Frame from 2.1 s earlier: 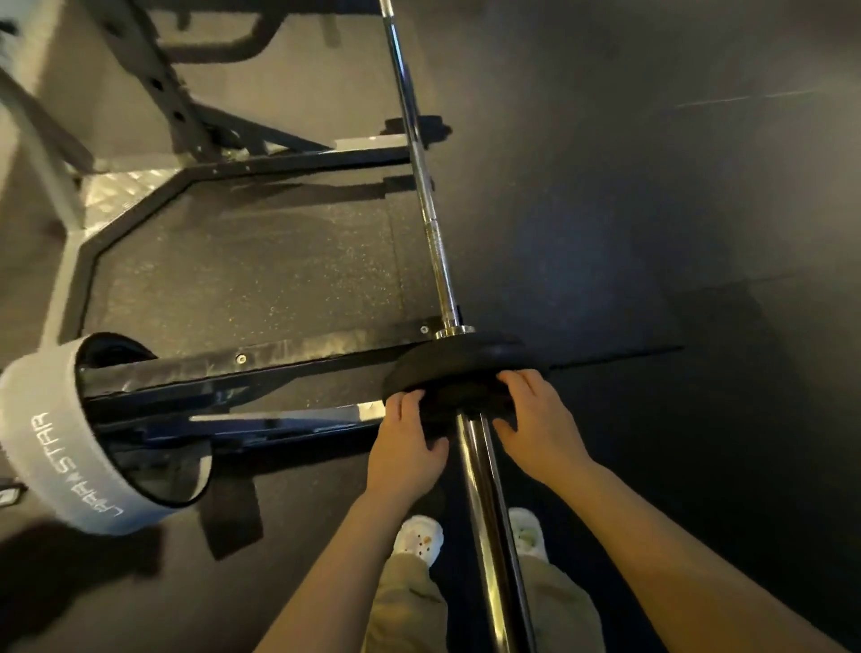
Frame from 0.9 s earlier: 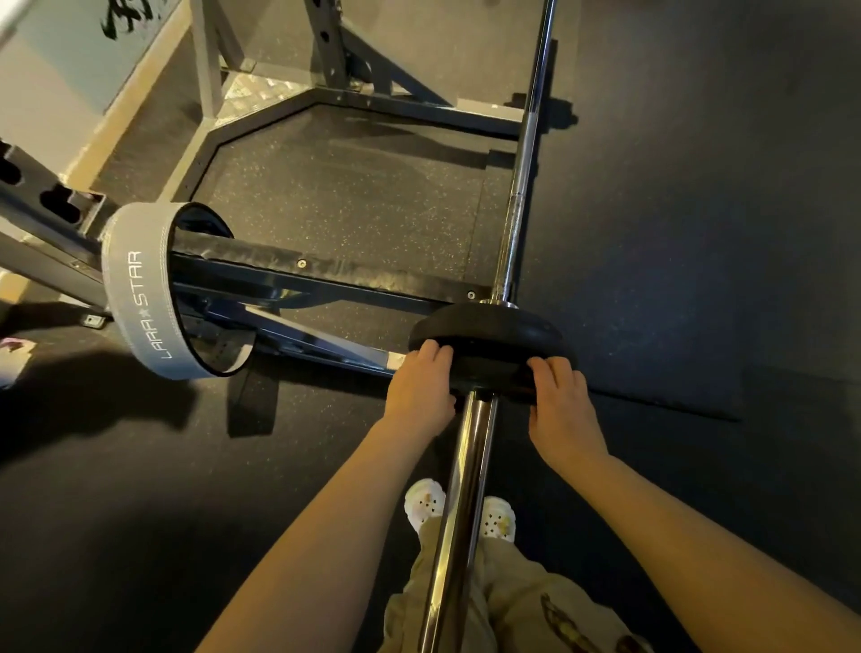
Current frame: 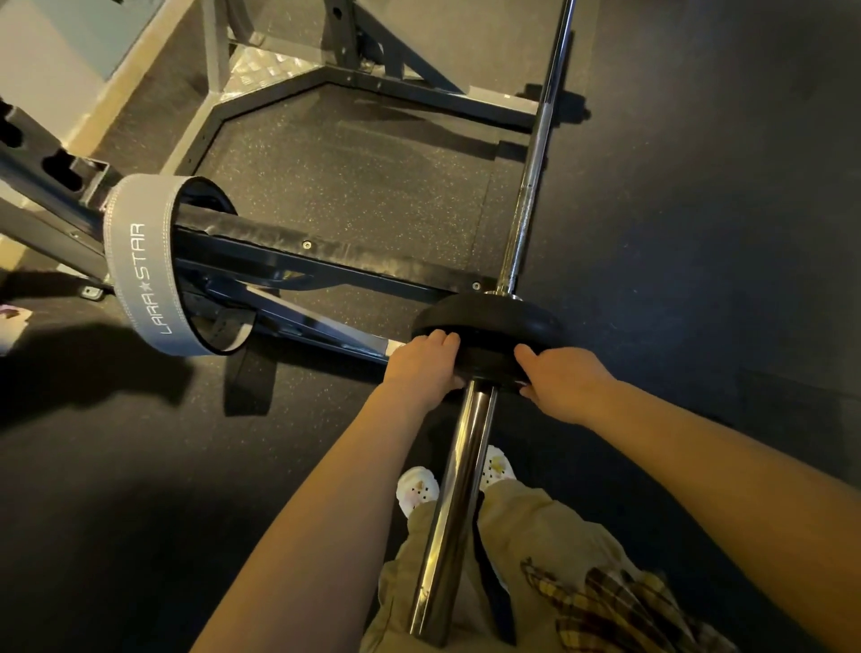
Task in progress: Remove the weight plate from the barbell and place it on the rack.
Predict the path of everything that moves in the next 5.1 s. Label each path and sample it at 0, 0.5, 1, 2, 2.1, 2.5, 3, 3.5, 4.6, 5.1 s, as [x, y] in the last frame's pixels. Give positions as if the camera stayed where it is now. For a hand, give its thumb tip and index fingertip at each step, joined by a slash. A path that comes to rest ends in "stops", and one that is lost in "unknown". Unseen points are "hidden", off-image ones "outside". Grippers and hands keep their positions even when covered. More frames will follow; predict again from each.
small black 2.5 kg weight plate: [484, 364] [489, 371] [485, 389] [475, 451] [476, 450] [483, 458] [489, 458] [483, 459] [486, 474] [448, 490]
left hand: [462, 370]/[457, 335] [454, 366]/[461, 340] [450, 382]/[461, 351] [442, 448]/[451, 417] [444, 447]/[451, 415] [455, 462]/[451, 420] [457, 460]/[453, 420] [451, 465]/[445, 417] [454, 482]/[448, 434] [408, 496]/[413, 467]
right hand: [518, 384]/[512, 348] [525, 396]/[508, 354] [525, 419]/[507, 375] [517, 479]/[495, 433] [516, 474]/[495, 427] [512, 494]/[499, 454] [524, 489]/[505, 461] [523, 491]/[503, 470] [515, 509]/[505, 471] [474, 515]/[477, 487]

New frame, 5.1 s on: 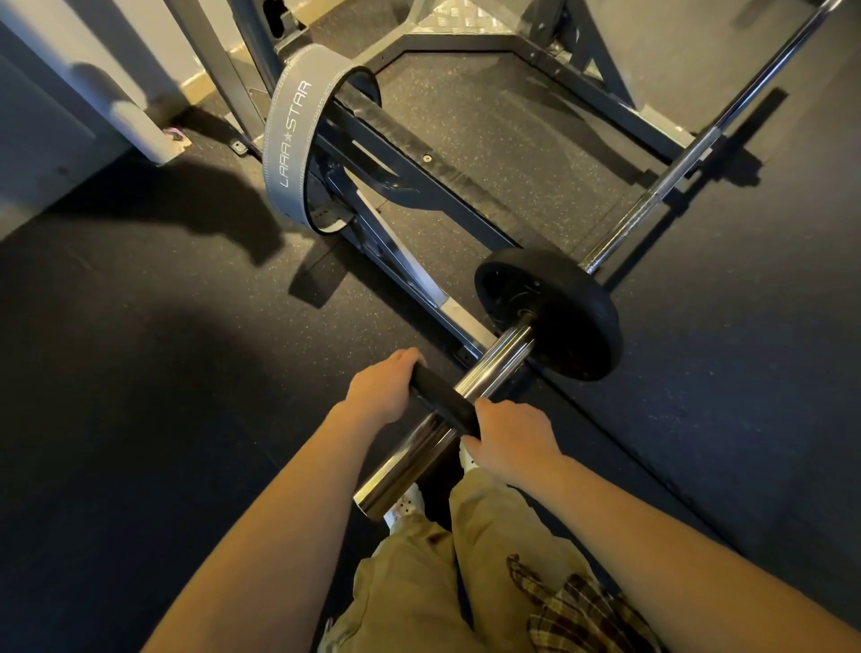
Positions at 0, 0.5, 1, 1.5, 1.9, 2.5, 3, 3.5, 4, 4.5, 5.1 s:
small black 2.5 kg weight plate: [445, 400] [463, 429] [435, 414] [432, 436] [420, 440] [409, 453] [402, 460] [419, 456] [403, 450] [398, 460] [407, 488]
left hand: [410, 388]/[425, 368] [431, 410]/[449, 378] [409, 403]/[420, 365] [399, 503]/[372, 468] [399, 505]/[372, 470] [396, 507]/[371, 474] [352, 453]/[330, 388] [385, 433]/[391, 414] [379, 441]/[385, 409] [372, 450]/[379, 417] [380, 464]/[387, 433]
right hand: [457, 426]/[471, 410] [479, 472]/[485, 433] [456, 449]/[468, 434] [406, 412]/[431, 407] [413, 436]/[436, 427] [396, 439]/[418, 430] [388, 451]/[407, 431] [430, 517]/[438, 475] [422, 495]/[431, 468] [423, 505]/[429, 484] [417, 533]/[424, 511]

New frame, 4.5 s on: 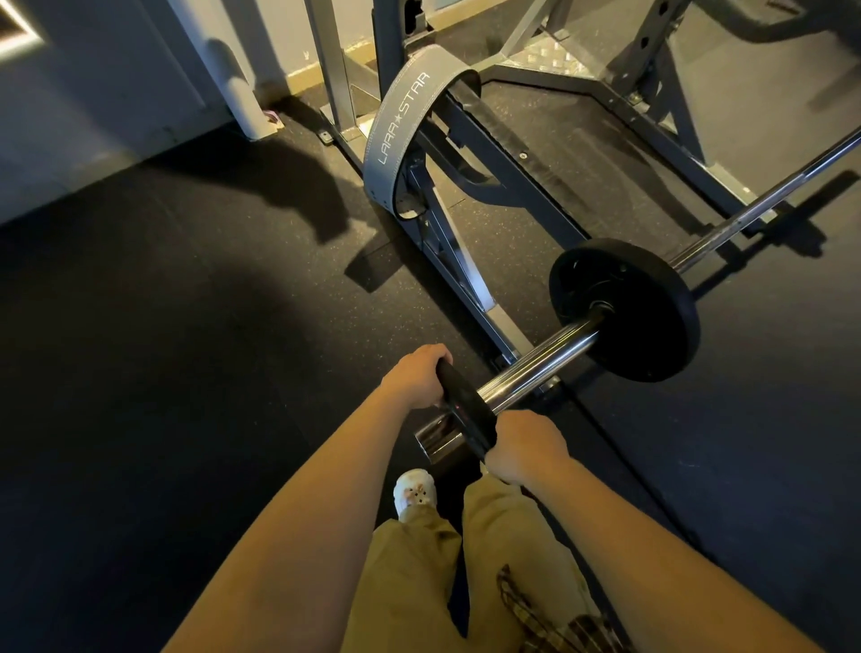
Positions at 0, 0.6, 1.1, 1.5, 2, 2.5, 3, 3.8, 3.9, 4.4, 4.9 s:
small black 2.5 kg weight plate: [467, 408] [471, 435] [439, 429] [427, 439] [422, 451] [340, 483] [104, 270] outside outside outside outside
left hand: [442, 395]/[454, 367] [450, 407]/[461, 380] [407, 407]/[426, 386] [366, 459]/[363, 441] [361, 499]/[372, 498] [295, 511]/[333, 506] outside/[11, 267] outside outside outside outside
right hand: [487, 451]/[493, 436] [474, 480]/[482, 462] [444, 484]/[450, 474] [417, 453]/[426, 460] [428, 491]/[432, 490] [311, 481]/[329, 486] [8, 31]/[227, 212] outside outside outside outside

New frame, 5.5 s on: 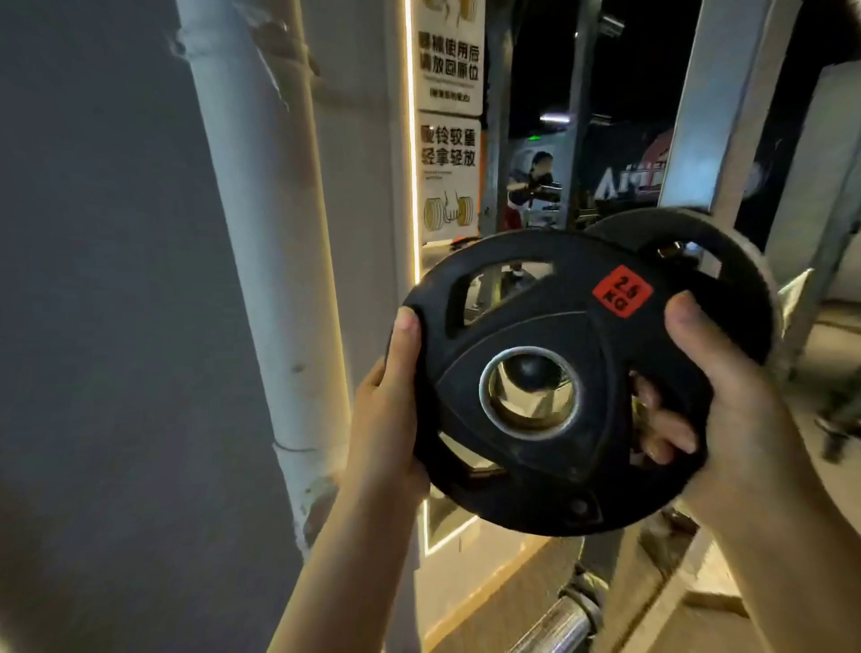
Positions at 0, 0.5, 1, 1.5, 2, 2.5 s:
small black 2.5 kg weight plate: [545, 386] [562, 365] [559, 363] [564, 363] [556, 362] [588, 351]
left hand: [424, 317]/[453, 333] [491, 261]/[464, 273] [469, 282]/[484, 303] [488, 258]/[490, 282] [461, 297]/[484, 316] [527, 238]/[528, 258]
right hand: [688, 305]/[630, 352] [695, 291]/[643, 373] [567, 229]/[604, 315] [604, 285]/[632, 366] [551, 214]/[593, 299] [706, 334]/[646, 350]

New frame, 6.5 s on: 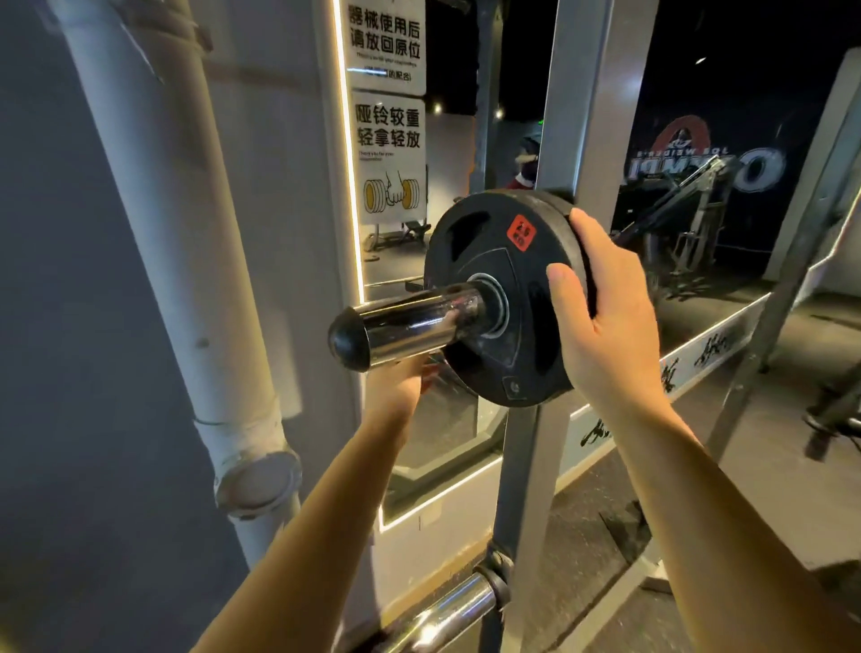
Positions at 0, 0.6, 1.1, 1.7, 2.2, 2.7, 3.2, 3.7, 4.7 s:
small black 2.5 kg weight plate: [503, 299] [504, 333] [504, 333] hidden hidden hidden hidden hidden hidden
left hand: [429, 343]/[438, 344] [462, 598]/[470, 587] outside unknown
right hand: [560, 263]/[568, 213] [493, 603]/[501, 587] outside unknown

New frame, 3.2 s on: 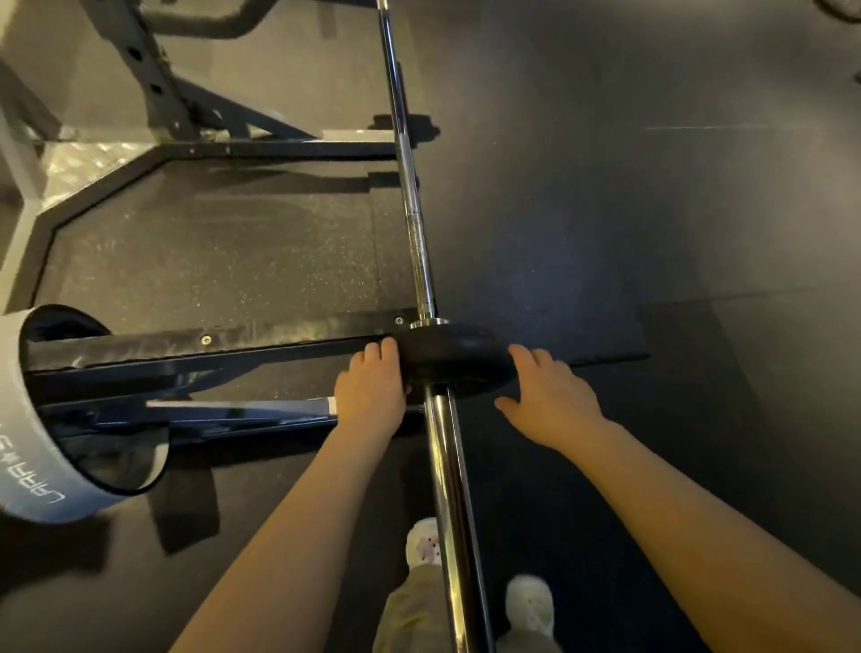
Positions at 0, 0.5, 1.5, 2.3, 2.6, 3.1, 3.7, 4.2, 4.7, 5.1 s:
larger black weight plate: [448, 365] [440, 364] [437, 366] [422, 377] [426, 380] [441, 393] [426, 408] [445, 416] [436, 433] [426, 438]
left hand: [407, 379]/[390, 336] [398, 376]/[389, 329] [396, 377]/[390, 331] [376, 395]/[369, 362] [378, 392]/[373, 360] [409, 388]/[409, 351] [384, 424]/[373, 397] [405, 428]/[399, 392] [395, 461]/[385, 425] [388, 467]/[376, 435]
right hand: [493, 395]/[507, 342] [477, 363]/[481, 350] [483, 366]/[479, 339] [470, 366]/[469, 344] [469, 375]/[471, 351] [496, 401]/[498, 370] [475, 401]/[471, 376] [494, 417]/[496, 386] [488, 435]/[486, 408] [477, 437]/[472, 411]

